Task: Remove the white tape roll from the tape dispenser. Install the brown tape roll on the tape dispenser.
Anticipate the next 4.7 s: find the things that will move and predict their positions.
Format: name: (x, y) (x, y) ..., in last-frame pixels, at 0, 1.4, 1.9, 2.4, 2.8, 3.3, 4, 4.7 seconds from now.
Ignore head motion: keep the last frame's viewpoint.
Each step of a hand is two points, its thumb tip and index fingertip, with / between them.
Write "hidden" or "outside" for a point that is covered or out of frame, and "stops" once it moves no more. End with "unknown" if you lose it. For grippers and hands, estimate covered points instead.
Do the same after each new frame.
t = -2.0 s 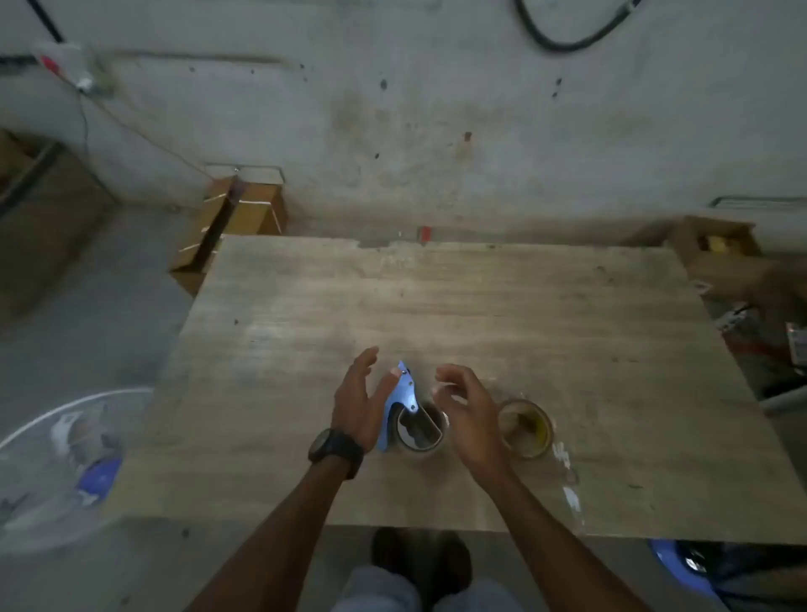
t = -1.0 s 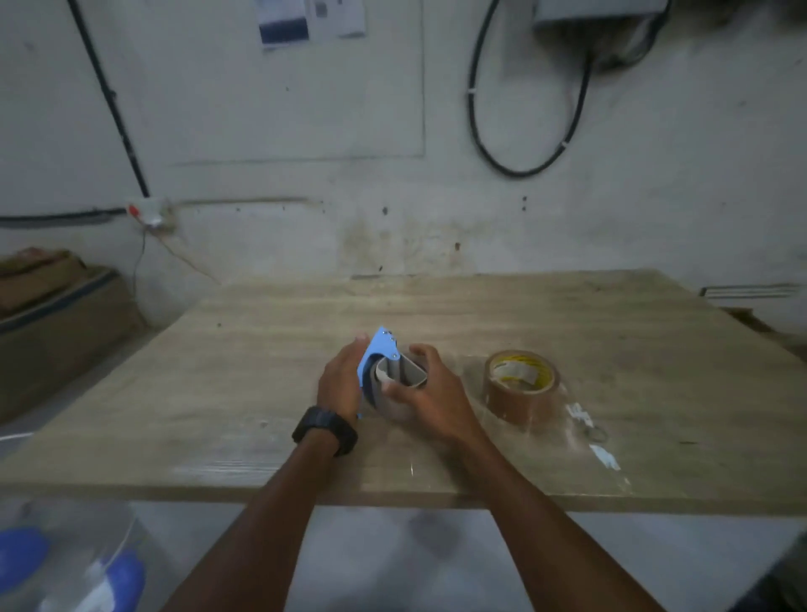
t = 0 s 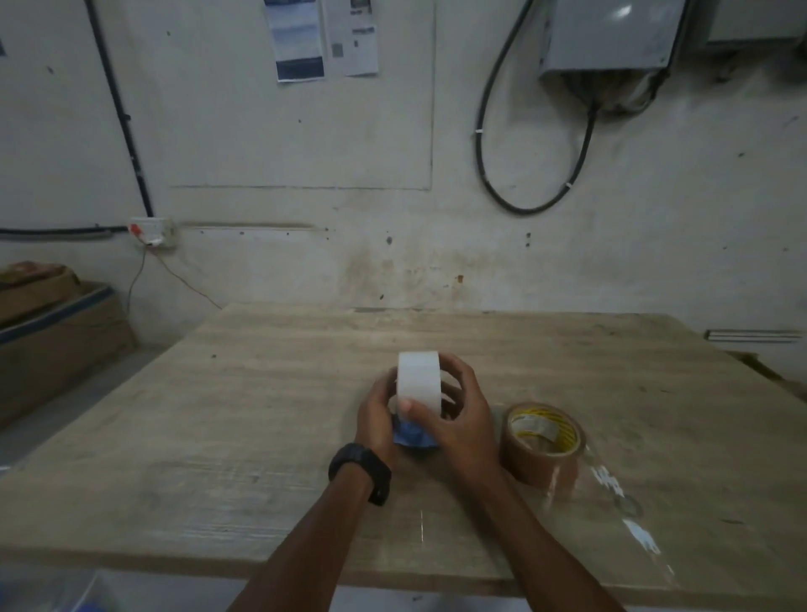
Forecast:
blue tape dispenser: (414, 416) (409, 419) (402, 401) (403, 401) (406, 401) stops
white tape roll: (419, 382) (427, 392) (453, 382) (455, 382) (455, 352) (495, 323) (607, 373) (601, 387)
left hand: (393, 370)/(415, 376) (403, 363)/(424, 376) (384, 358)/(405, 374) stops
right hand: (400, 405)/(437, 354) (426, 386)/(433, 363) (464, 377)/(460, 359) (467, 374)/(469, 356) (457, 357)/(464, 346) (479, 333)/(498, 335) (583, 384)/(606, 390) (604, 372)/(624, 365)

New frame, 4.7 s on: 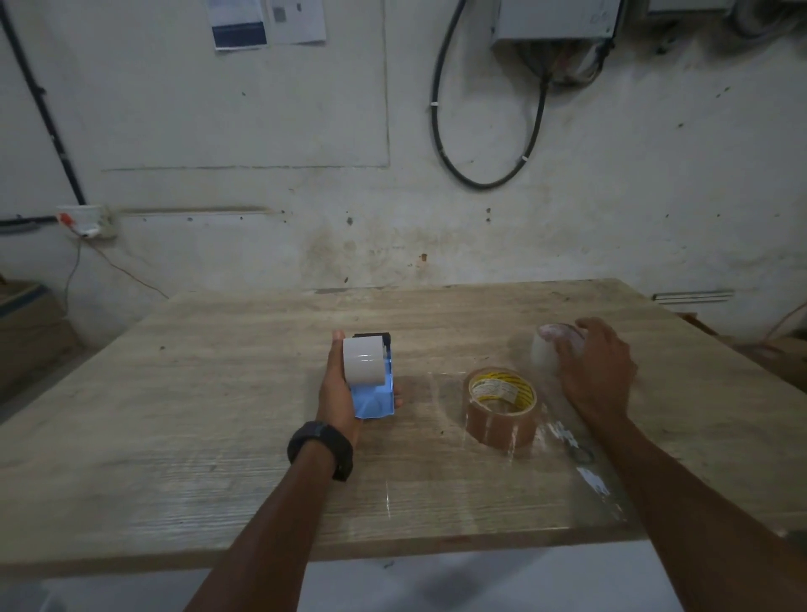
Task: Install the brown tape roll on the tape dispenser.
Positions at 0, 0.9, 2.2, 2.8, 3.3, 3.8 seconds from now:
blue tape dispenser: (369, 375) (368, 374) (371, 374) (372, 375) (385, 381) (382, 371)
brown tape roll: (502, 406) (492, 412) (459, 351) (464, 360) (429, 371) (419, 377)
left hand: (337, 337)/(386, 351) (339, 335)/(384, 355) (341, 335)/(384, 353) (352, 335)/(378, 344) (376, 346)/(394, 348) (377, 355)/(361, 326)
right hand: (558, 334)/(577, 326) (487, 410)/(486, 358) (481, 346)/(471, 341) (476, 381)/(459, 347) (452, 394)/(439, 357) (439, 398)/(416, 355)

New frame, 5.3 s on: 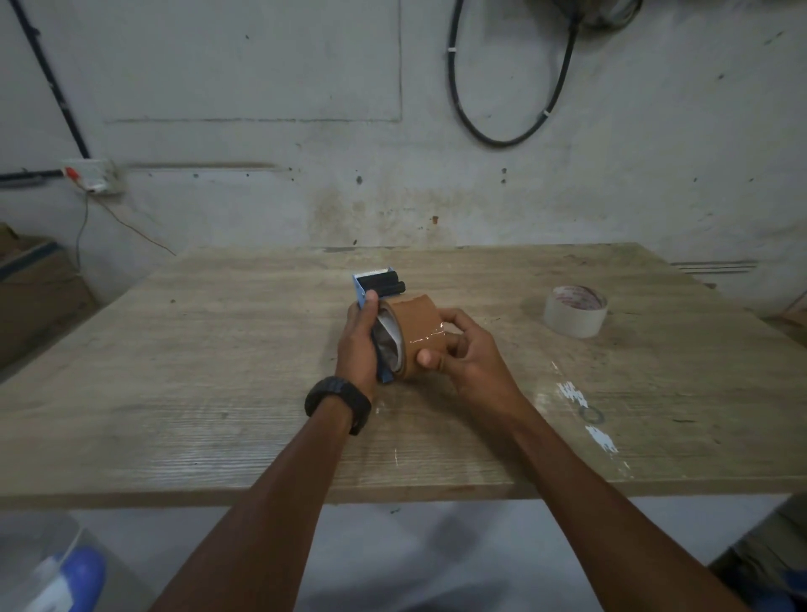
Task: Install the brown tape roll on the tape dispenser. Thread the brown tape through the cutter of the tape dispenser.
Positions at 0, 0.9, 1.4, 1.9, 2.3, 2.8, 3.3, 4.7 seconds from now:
blue tape dispenser: (382, 322) (397, 310) (386, 306) (389, 310) (391, 308) (402, 308) (390, 306) (392, 306)
brown tape roll: (414, 336) (420, 329) (410, 327) (413, 330) (417, 330) (427, 347) (412, 332) (416, 331)
left hand: (380, 286)/(392, 302) (395, 281)/(433, 294) (388, 281)/(426, 285) (388, 281)/(425, 291) (394, 283)/(426, 288) (405, 303)/(441, 308) (392, 285)/(432, 296) (397, 285)/(437, 293)
right hand: (415, 353)/(423, 315) (456, 283)/(438, 311) (421, 291)/(419, 267) (423, 279)/(415, 275) (420, 276)/(419, 275) (458, 218)/(453, 231) (498, 298)/(471, 288) (453, 273)/(464, 294)

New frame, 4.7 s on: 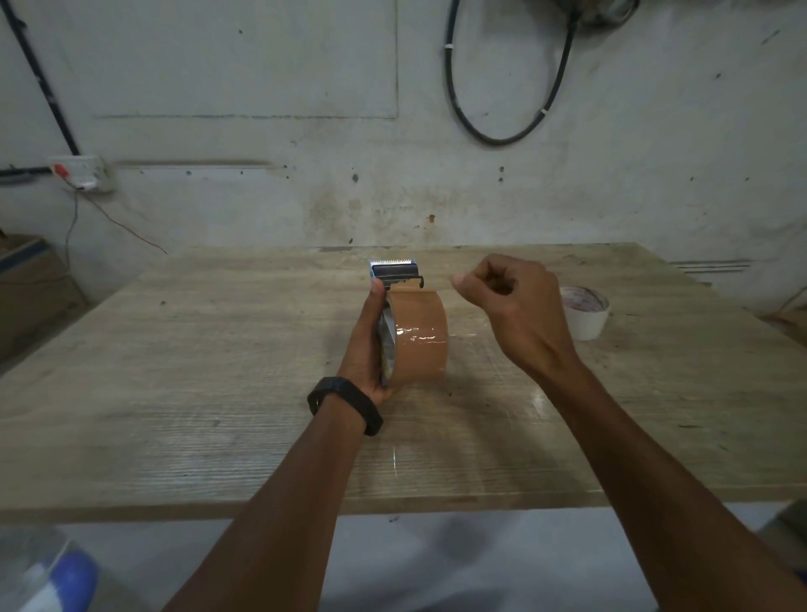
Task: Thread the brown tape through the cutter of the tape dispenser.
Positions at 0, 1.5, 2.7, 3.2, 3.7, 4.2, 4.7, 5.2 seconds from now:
blue tape dispenser: (390, 309) (402, 321) (396, 320) (395, 319) (409, 322) (416, 327) stops
brown tape roll: (415, 336) (435, 357) (436, 349) (432, 351) (450, 354) (458, 357) stops
left hand: (396, 288)/(436, 296) (410, 307)/(445, 314) (406, 296)/(438, 297) (402, 294)/(429, 296) (417, 304)/(440, 308) (418, 302)/(437, 311) (416, 299)/(436, 313) (416, 295)/(436, 300)
right hand: (453, 276)/(464, 297) (428, 260)/(429, 270) (439, 272)/(437, 281) (434, 264)/(432, 275) (439, 267)/(437, 270) (445, 274)/(444, 276) (440, 274)/(444, 278) (434, 269)/(436, 272)

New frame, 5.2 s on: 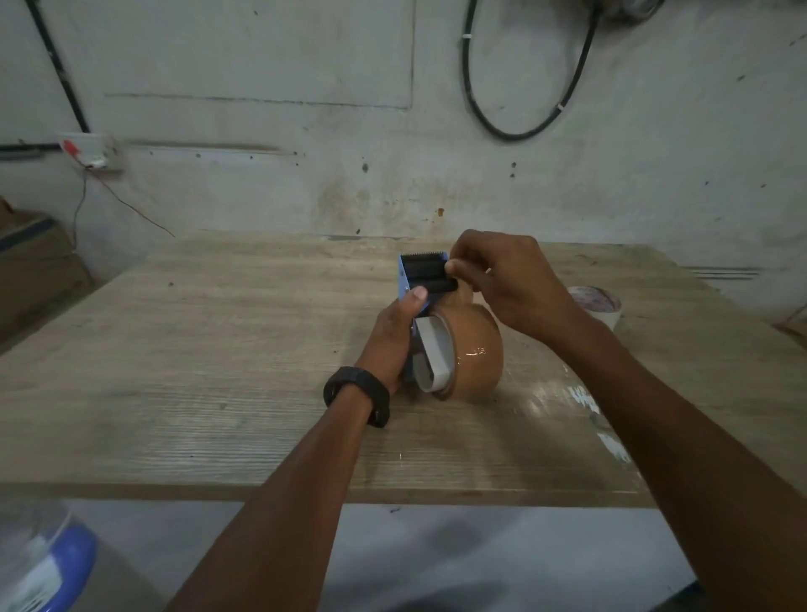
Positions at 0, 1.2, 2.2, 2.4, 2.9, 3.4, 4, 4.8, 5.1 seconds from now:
blue tape dispenser: (427, 318) (429, 327) (414, 327) (419, 329) (421, 333) (425, 336) (428, 339) (414, 330) (411, 327)
brown tape roll: (470, 351) (471, 359) (459, 350) (465, 359) (463, 373) (471, 376) (470, 379) (460, 358) (448, 355)
left hand: (430, 287)/(449, 293) (430, 277)/(446, 291) (406, 276)/(437, 281) (413, 278)/(443, 281) (413, 278)/(444, 286) (418, 283)/(445, 290) (424, 292)/(450, 298) (409, 279)/(432, 281) (402, 277)/(430, 284)
right hand: (449, 261)/(451, 265) (455, 280)/(451, 278) (459, 242)/(445, 246) (446, 283)/(441, 254) (444, 297)/(441, 287) (456, 299)/(453, 289) (447, 292)/(454, 279) (489, 286)/(488, 291) (482, 324)/(460, 348)

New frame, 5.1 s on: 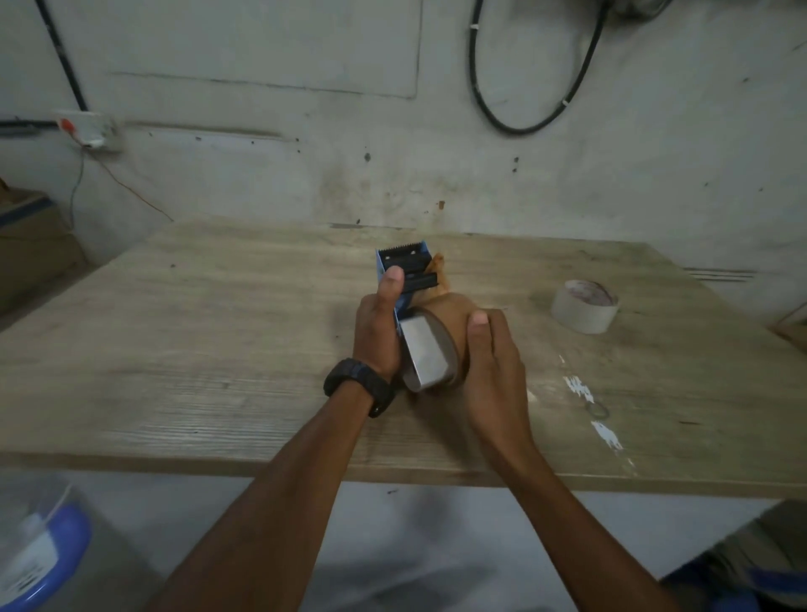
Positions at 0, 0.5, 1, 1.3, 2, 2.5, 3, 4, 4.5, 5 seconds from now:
brown tape roll: (450, 341) (446, 341) (432, 343) (442, 355) (453, 361) (451, 361) (454, 363) (451, 360) (450, 363) (454, 366)
left hand: (408, 262)/(434, 271) (397, 265)/(428, 275) (392, 262)/(426, 274) (399, 268)/(426, 283) (419, 267)/(438, 306) (415, 261)/(438, 297) (425, 269)/(436, 309) (414, 265)/(447, 284) (402, 283)/(427, 303) (407, 290)/(424, 313)
right hand: (484, 311)/(462, 334) (390, 377)/(456, 315) (444, 299)/(453, 280) (449, 271)/(441, 262) (461, 279)/(455, 267) (467, 276)/(453, 267) (460, 274)/(450, 271) (477, 277)/(453, 272) (461, 277)/(447, 274) (471, 266)/(453, 265)

